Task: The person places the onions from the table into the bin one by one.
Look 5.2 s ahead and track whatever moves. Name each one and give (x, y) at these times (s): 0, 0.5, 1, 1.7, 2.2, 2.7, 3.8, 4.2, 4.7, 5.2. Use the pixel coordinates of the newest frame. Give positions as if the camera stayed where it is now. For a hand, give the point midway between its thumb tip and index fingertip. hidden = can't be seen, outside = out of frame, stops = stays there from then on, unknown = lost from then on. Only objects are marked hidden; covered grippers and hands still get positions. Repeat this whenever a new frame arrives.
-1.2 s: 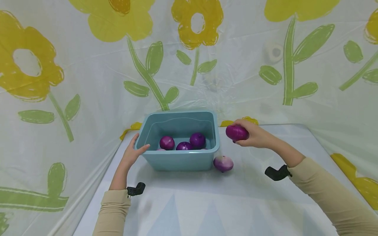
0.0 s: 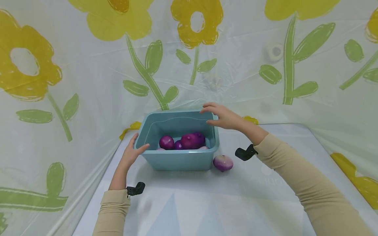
pale purple and white onion: (223, 163) (223, 163) (223, 163) (224, 165) (228, 162) (235, 152) (226, 122) (213, 120) (189, 143) (189, 143)
right hand: (203, 118) (223, 130) (222, 159) (222, 166) (227, 163) (234, 153) (225, 123) (212, 122) (204, 122) unknown

